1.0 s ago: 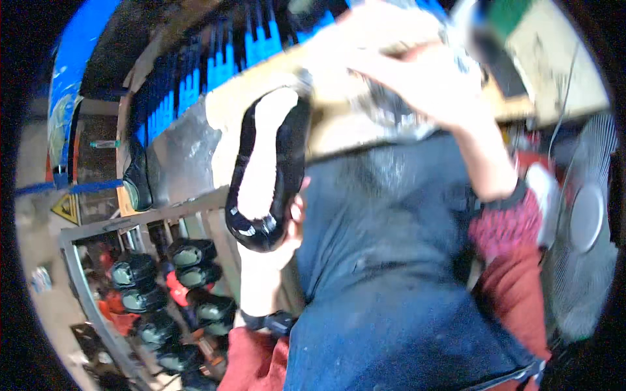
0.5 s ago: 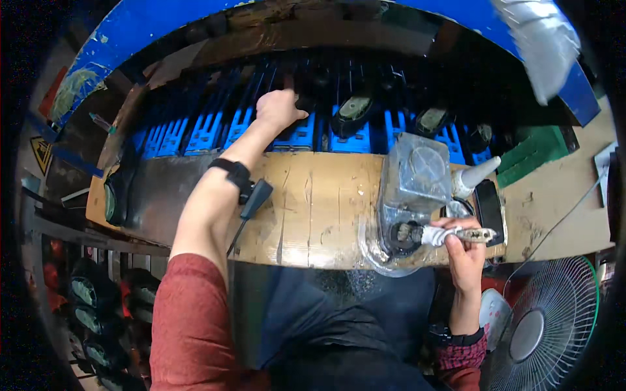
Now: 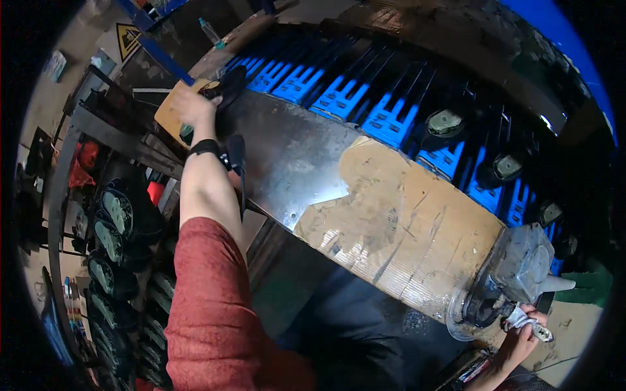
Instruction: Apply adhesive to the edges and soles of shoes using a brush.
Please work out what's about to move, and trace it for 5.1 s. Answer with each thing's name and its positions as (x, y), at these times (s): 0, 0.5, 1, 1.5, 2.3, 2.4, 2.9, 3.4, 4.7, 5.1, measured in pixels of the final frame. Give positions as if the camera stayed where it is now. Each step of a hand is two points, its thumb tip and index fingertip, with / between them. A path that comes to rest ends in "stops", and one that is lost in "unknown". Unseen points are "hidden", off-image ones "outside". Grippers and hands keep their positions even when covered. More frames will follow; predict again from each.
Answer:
black leather shoe: (217, 97) (323, 152) (373, 212) (388, 336) (368, 331) (367, 332) (374, 340) (383, 343) (378, 330) (396, 309)
glue brush with white-wrapped handle: (521, 319) (509, 323) (505, 321) (505, 336) (457, 255) (459, 242) (453, 371) outside (495, 338) (512, 326)
left hand: (217, 96)/(182, 93) (306, 162)/(273, 135) (345, 211)/(370, 155) (388, 304)/(398, 301) (353, 346)/(366, 305) (354, 347)/(366, 306) (374, 327)/(381, 333) (386, 319)/(404, 301) (376, 281)/(396, 293) (373, 305)/(394, 306)
right hand: (530, 325)/(531, 315) (512, 320)/(519, 313) (500, 319)/(507, 310) (508, 331)/(508, 328) (463, 243)/(457, 250) (465, 231)/(459, 238) (459, 361)/(452, 360) outside (497, 329)/(495, 326) (515, 317)/(514, 317)

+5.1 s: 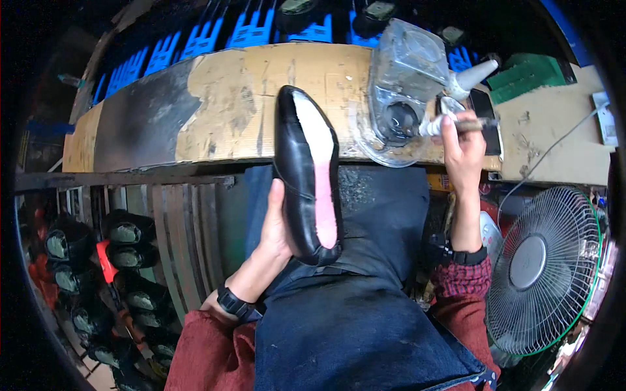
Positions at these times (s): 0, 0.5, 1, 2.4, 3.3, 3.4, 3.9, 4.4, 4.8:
black leather shoe: (308, 176) (310, 179) (303, 178) (244, 221) (309, 185) (311, 188) (310, 185) (290, 170) (279, 162)
glue brush with white-wrapped handle: (448, 126) (319, 73) (353, 183) (414, 219) (385, 187) (393, 179) (399, 281) (408, 150) (378, 217)
left hand: (273, 179)/(308, 177) (271, 185)/(308, 180) (274, 171)/(320, 168) (268, 177)/(299, 176) (312, 164)/(337, 161) (299, 160)/(327, 152) (276, 153)/(326, 150) (274, 169)/(288, 151) (265, 158)/(272, 137)
right hand: (443, 115)/(444, 117) (306, 64)/(321, 73) (332, 190)/(344, 185) (404, 290)/(397, 269) (355, 194)/(363, 175) (374, 182)/(375, 169) (377, 290)/(377, 276) (422, 133)/(412, 137) (372, 209)/(377, 200)

